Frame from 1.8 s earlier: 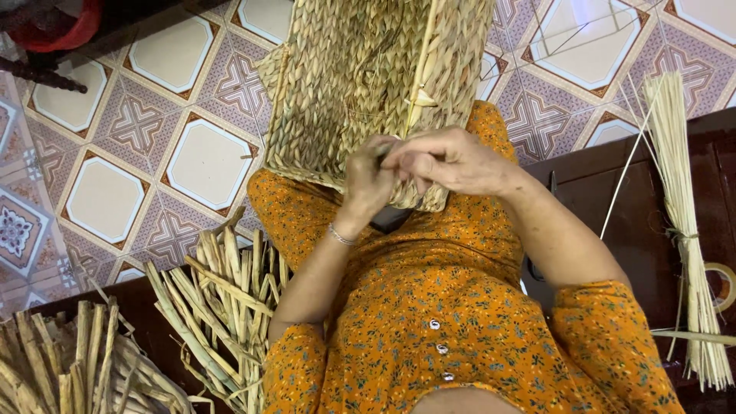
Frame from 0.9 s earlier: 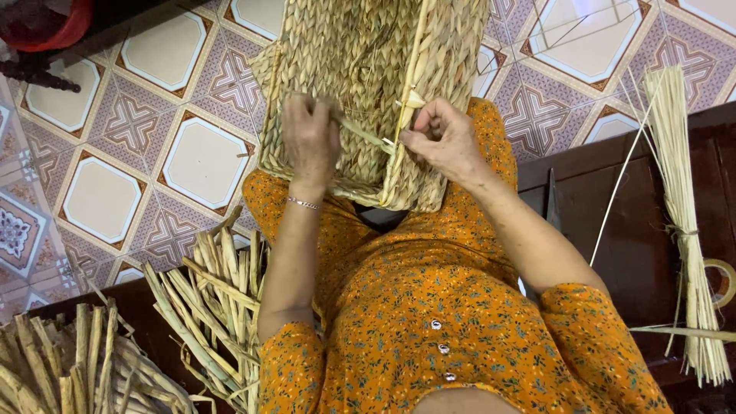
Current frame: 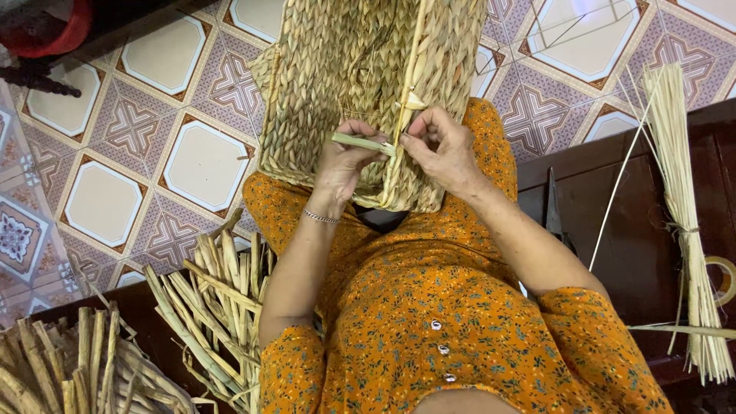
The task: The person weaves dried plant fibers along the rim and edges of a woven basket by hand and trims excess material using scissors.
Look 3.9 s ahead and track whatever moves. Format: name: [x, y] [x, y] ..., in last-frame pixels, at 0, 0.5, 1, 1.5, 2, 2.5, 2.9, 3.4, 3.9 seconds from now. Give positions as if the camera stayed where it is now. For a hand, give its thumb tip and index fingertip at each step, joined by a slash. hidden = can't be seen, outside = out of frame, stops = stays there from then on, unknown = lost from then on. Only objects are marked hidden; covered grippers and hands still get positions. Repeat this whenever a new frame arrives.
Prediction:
flat greenish dried fiber strip: [360, 143] [363, 137] [364, 143] [454, 125] [416, 135] [428, 135] [392, 133] [323, 129] [324, 130]
left hand: [379, 141]/[372, 131] [393, 139]/[389, 129] [384, 141]/[382, 130] [387, 153]/[390, 127] [407, 161]/[383, 141] [399, 158]/[394, 129] [403, 141]/[397, 149] [388, 143]/[391, 135] [396, 145]/[400, 127]
right hand: [405, 139]/[415, 134] [407, 139]/[410, 135] [421, 137]/[422, 137] [524, 108]/[526, 108] [416, 145]/[422, 124] [444, 130]/[449, 135] [420, 140]/[403, 143] [408, 139]/[407, 135] [412, 132]/[411, 133]

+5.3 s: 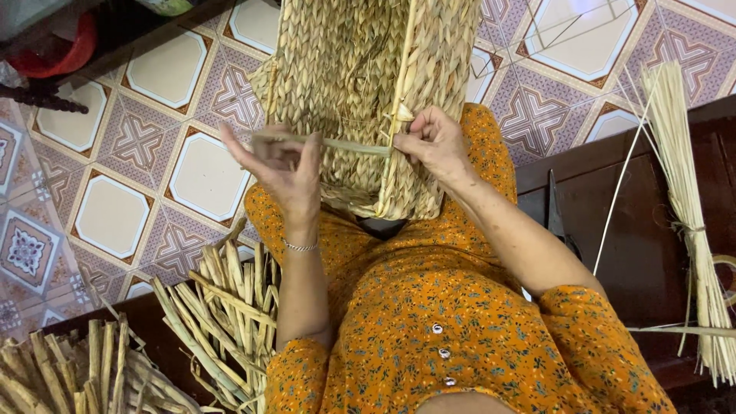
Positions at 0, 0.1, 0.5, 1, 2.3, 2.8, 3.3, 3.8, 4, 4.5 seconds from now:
flat greenish dried fiber strip: [333, 143] [338, 143] [344, 146] [357, 147] [361, 142] [363, 140] [397, 141] [444, 121] [433, 126] [421, 129]
left hand: [314, 130]/[237, 112] [321, 127]/[245, 115] [316, 155]/[305, 121] [358, 128]/[363, 120] [382, 137]/[378, 126] [386, 136]/[382, 122] [384, 147]/[388, 135] [402, 151]/[396, 141] [393, 141]/[393, 144] [388, 129]/[389, 136]
right hand: [400, 138]/[411, 130] [400, 139]/[410, 133] [402, 138]/[407, 136] [404, 134]/[415, 133] [403, 138]/[405, 134] [397, 143]/[398, 137] [450, 125]/[450, 129] [509, 98]/[507, 101] [469, 122]/[460, 103] [426, 135]/[445, 133]

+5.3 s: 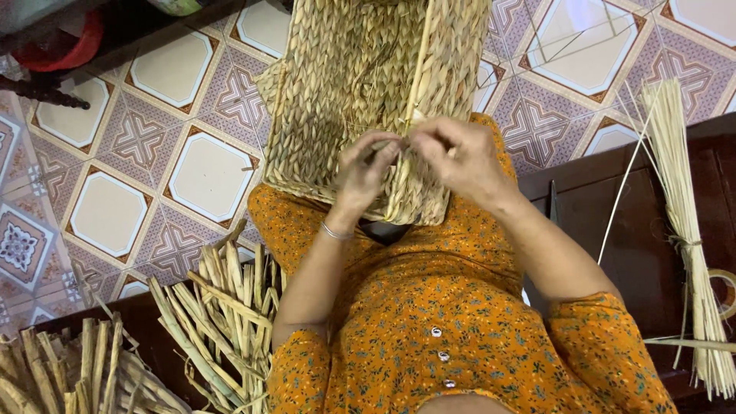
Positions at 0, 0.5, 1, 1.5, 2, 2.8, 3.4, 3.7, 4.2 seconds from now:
flat greenish dried fiber strip: [403, 141] [374, 135] [374, 136] [379, 134] [381, 136] [441, 142] [422, 121] [364, 123] [384, 132]
left hand: [396, 143]/[399, 135] [385, 133]/[343, 95] [356, 125]/[362, 120] [386, 133]/[383, 123] [393, 139]/[391, 128] [407, 145]/[401, 133] [412, 143]/[408, 136] [397, 136]/[403, 152] [383, 133]/[383, 112]
right hand: [418, 143]/[412, 150] [417, 134]/[425, 123] [414, 137]/[429, 124] [414, 136]/[428, 129] [416, 148]/[413, 137] [480, 146]/[473, 151] [445, 113]/[439, 118] [413, 115]/[409, 100] [405, 129]/[406, 110]

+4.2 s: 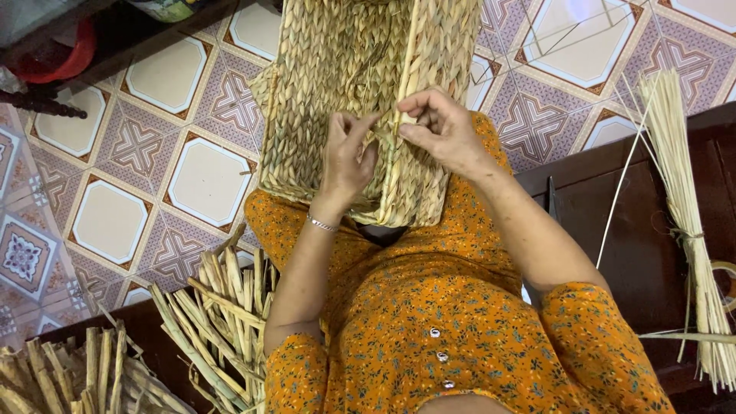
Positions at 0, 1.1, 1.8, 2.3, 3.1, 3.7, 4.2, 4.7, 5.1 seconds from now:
flat greenish dried fiber strip: [378, 132] [380, 130] [419, 132] [439, 118] [367, 118] [389, 123] [388, 134] stops
left hand: [377, 134]/[376, 112] [385, 130]/[382, 117] [410, 146]/[387, 119] [403, 141]/[406, 135] [386, 131]/[390, 139] [384, 127]/[384, 115] [380, 128]/[382, 119] [381, 136]/[375, 124] [383, 135]/[376, 126]
right hand: [398, 130]/[399, 110] [408, 133]/[407, 128] [442, 129]/[443, 134] [479, 114]/[479, 112] [391, 99]/[394, 98] [413, 129]/[416, 122] [414, 132]/[418, 130] [411, 128]/[420, 127] [416, 126]/[418, 120]

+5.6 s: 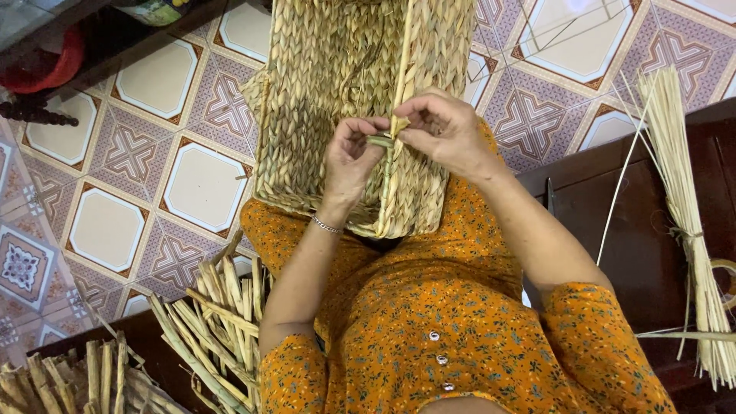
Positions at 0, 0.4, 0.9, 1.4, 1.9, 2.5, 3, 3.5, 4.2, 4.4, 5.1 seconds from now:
flat greenish dried fiber strip: [379, 140] [376, 139] [380, 135] [381, 137] [383, 137] [425, 134] [392, 130] [378, 127] [371, 129] [373, 127] [388, 134]
left hand: [382, 141]/[374, 129] [375, 132]/[366, 126] [385, 130]/[381, 118] [385, 135]/[385, 124] [384, 137]/[384, 126] [399, 145]/[396, 134] [393, 141]/[396, 138] [384, 129]/[384, 121] [379, 129]/[376, 124] [381, 126]/[369, 114] [381, 134]/[380, 124]
right hand: [402, 135]/[399, 115] [399, 130]/[402, 120] [402, 127]/[414, 112] [407, 136]/[413, 132] [411, 133]/[417, 141] [454, 133]/[454, 135] [409, 130]/[410, 136] [400, 132]/[403, 127] [401, 129]/[403, 122] [398, 132]/[402, 123] [410, 129]/[414, 121]

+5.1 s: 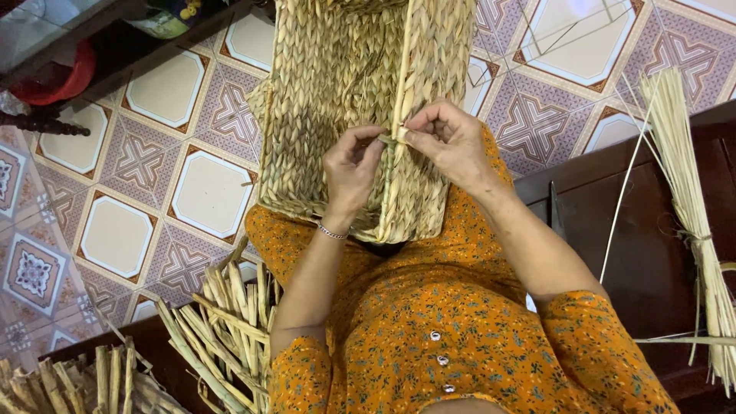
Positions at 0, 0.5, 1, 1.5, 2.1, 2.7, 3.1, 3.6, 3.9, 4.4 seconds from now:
flat greenish dried fiber strip: [386, 139] [383, 138] [383, 138] [387, 138] [393, 138] [406, 139] [411, 136] [400, 137] [402, 139] hidden
left hand: [379, 139]/[379, 129] [379, 141]/[376, 132] [381, 139]/[376, 128] [383, 137]/[376, 124] [386, 136]/[385, 129] [393, 143]/[388, 136] [395, 140]/[393, 146] [388, 134]/[384, 153] [391, 139]/[388, 149] [399, 138]/[391, 146]
right hand: [408, 134]/[412, 126] [402, 139]/[404, 123] [399, 135]/[405, 124] [403, 138]/[404, 126] [400, 140]/[404, 129] [415, 136]/[425, 138] [432, 105]/[418, 128] [407, 137]/[412, 154] stops

